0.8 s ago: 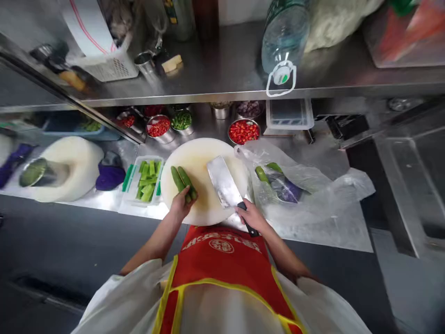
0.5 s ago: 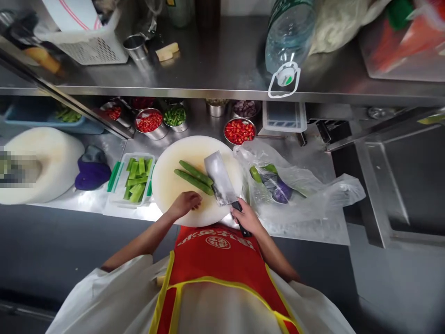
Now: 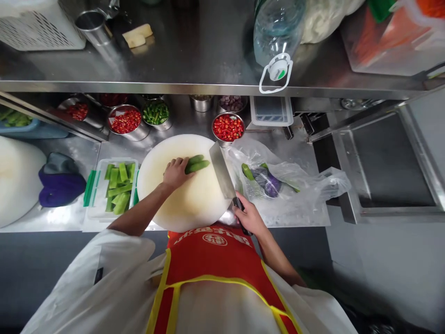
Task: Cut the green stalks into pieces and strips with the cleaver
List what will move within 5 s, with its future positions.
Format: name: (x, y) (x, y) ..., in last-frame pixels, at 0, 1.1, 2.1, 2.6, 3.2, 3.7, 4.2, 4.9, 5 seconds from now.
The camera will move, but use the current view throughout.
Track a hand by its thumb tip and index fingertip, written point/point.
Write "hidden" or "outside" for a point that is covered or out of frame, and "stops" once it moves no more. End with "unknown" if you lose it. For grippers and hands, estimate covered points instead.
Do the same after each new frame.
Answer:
steel cleaver with black handle: (224, 173) (209, 172) (203, 162) (189, 176) (185, 171) (176, 181) (173, 186) (170, 199) (170, 200)
pair of green stalks: (192, 165) (190, 167) (185, 169) (185, 169) (185, 168) (180, 171) (178, 172) (180, 167) (180, 167)
left hand: (193, 174)/(188, 159) (193, 174)/(188, 161) (177, 169)/(175, 165) (184, 177)/(182, 175) (185, 178)/(185, 175) (162, 179)/(162, 176) (168, 184)/(170, 183) (160, 187)/(160, 182) (158, 185)/(158, 179)
right hand: (233, 206)/(231, 191) (227, 204)/(220, 192) (216, 193)/(213, 183) (205, 209)/(201, 200) (198, 201)/(197, 197) (192, 220)/(189, 214) (184, 222)/(184, 217) (181, 233)/(181, 232) (180, 233)/(181, 235)

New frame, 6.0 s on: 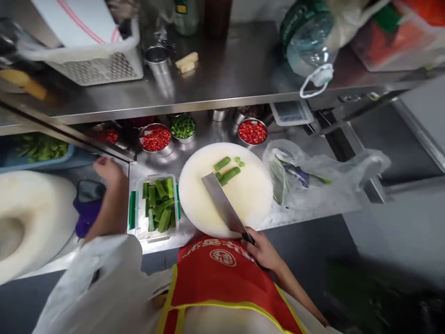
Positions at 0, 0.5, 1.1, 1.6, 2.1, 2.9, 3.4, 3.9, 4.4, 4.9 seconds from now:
steel cleaver with black handle: (224, 204) (261, 211) (264, 208) (263, 201) (262, 202) (271, 196) (247, 206) (242, 213) (248, 215) (242, 209)
long green stalk piece: (232, 173) (232, 173) (232, 173) (232, 173) (232, 173) (241, 182) (231, 212) stops
right hand: (242, 241)/(241, 240) (263, 243)/(266, 247) (270, 235)/(270, 239) (269, 225)/(270, 233) (265, 226)/(266, 232) (282, 215)/(284, 213) (276, 221)/(272, 219) (286, 230)/(275, 227) (294, 233)/(279, 230) (274, 221)/(269, 220)

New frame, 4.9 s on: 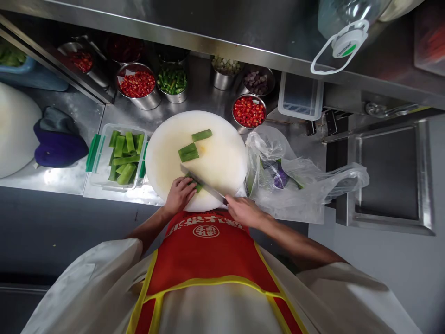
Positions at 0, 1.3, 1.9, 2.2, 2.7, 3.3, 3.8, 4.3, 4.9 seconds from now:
steel cleaver with black handle: (204, 185) (200, 179) (215, 179) (212, 179) (207, 177) (217, 176) (214, 175) (214, 173) (220, 176)
long green stalk piece: (193, 183) (198, 175) (201, 174) (201, 175) (201, 175) (205, 172) (207, 170) (206, 171) (220, 159)
left hand: (196, 189)/(197, 185) (201, 186)/(199, 179) (202, 182)/(199, 173) (201, 181)/(201, 177) (202, 181)/(202, 176) (204, 174)/(206, 173) (205, 175)/(207, 174) (206, 177)/(204, 169) (195, 154)/(194, 150)
right hand: (229, 205)/(226, 202) (226, 207)/(221, 203) (236, 206)/(233, 203) (238, 210)/(233, 206) (231, 210)/(227, 205) (237, 202)/(235, 199) (239, 208)/(235, 204) (235, 201)/(231, 197) (238, 202)/(236, 199)

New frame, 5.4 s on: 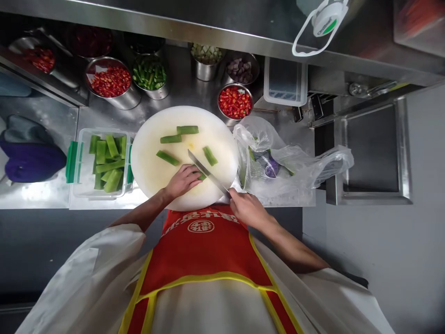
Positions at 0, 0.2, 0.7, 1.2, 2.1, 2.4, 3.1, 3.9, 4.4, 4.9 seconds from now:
steel cleaver with black handle: (209, 173) (208, 177) (200, 169) (214, 167) (207, 165) (206, 170) (208, 165) (207, 162) (212, 161) (205, 154)
green stalk piece: (198, 173) (199, 172) (200, 171) (203, 167) (203, 167) (195, 167) (201, 161) (200, 160) (207, 155) (206, 156)
left hand: (200, 182)/(201, 177) (201, 182)/(201, 177) (200, 182)/(201, 177) (205, 175)/(206, 172) (206, 178)/(205, 170) (198, 176)/(196, 172) (199, 171)/(200, 168) (199, 170)/(202, 167) (204, 166)/(206, 164) (208, 169)/(207, 163)
right hand: (233, 201)/(229, 196) (234, 205)/(229, 200) (226, 200)/(222, 196) (234, 192)/(231, 188) (227, 194)/(223, 190) (226, 195)/(223, 193) (231, 197)/(227, 192) (225, 188)/(221, 183) (236, 190)/(232, 186) (228, 183)/(224, 178)

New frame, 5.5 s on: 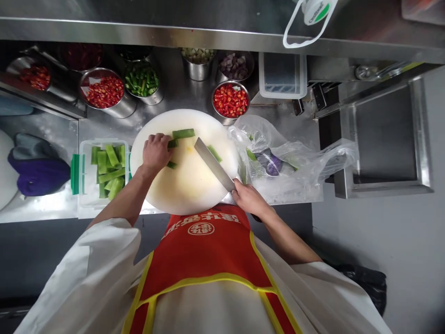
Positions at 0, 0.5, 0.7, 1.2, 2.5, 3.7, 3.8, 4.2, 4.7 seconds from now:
steel cleaver with black handle: (215, 165) (214, 169) (212, 171) (206, 165) (214, 164) (212, 172) (212, 172) (213, 164) (212, 163)
green stalk piece: (168, 143) (201, 168) (203, 167) (203, 167) (205, 168) (203, 168) (203, 168) (204, 167) (206, 164)
left hand: (173, 149)/(172, 143) (203, 175)/(205, 172) (203, 174)/(205, 172) (204, 173)/(205, 172) (204, 173)/(207, 169) (202, 174)/(205, 171) (202, 174)/(205, 171) (203, 170)/(206, 169) (205, 171)/(208, 168)
right hand: (234, 190)/(232, 187) (236, 197)/(233, 192) (239, 203)/(235, 197) (227, 190)/(225, 186) (233, 190)/(231, 188) (242, 204)/(236, 198) (240, 202)/(233, 197) (234, 187)/(231, 185) (237, 193)/(233, 190)

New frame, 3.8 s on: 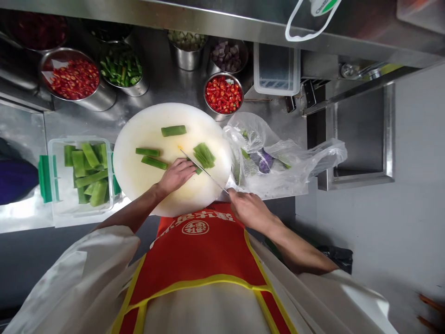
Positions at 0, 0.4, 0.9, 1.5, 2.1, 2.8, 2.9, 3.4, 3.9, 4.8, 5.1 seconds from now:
steel cleaver with black handle: (205, 171) (206, 162) (205, 162) (202, 161) (210, 168) (211, 165) (211, 165) (206, 170) (212, 174) (206, 161) (202, 162)
wide green stalk piece: (174, 130) (174, 130) (174, 130) (174, 130) (174, 130) (187, 156) (195, 168) stops
left hand: (194, 173)/(197, 170) (196, 169)/(199, 167) (198, 170)/(200, 167) (198, 170)/(200, 167) (172, 148)/(169, 143) (189, 157)/(183, 146) (194, 168)/(191, 157) (197, 176)/(198, 171) (198, 177)/(199, 171) (200, 171)/(201, 166) (198, 175)/(199, 170)
right hand: (234, 201)/(227, 196) (227, 186)/(225, 184) (230, 192)/(227, 188) (227, 189)/(223, 185) (231, 193)/(228, 190) (229, 193)/(226, 189) (229, 192)/(226, 188) (231, 199)/(227, 195) (238, 207)/(230, 198) (229, 189)/(225, 185) (227, 193)/(224, 189)

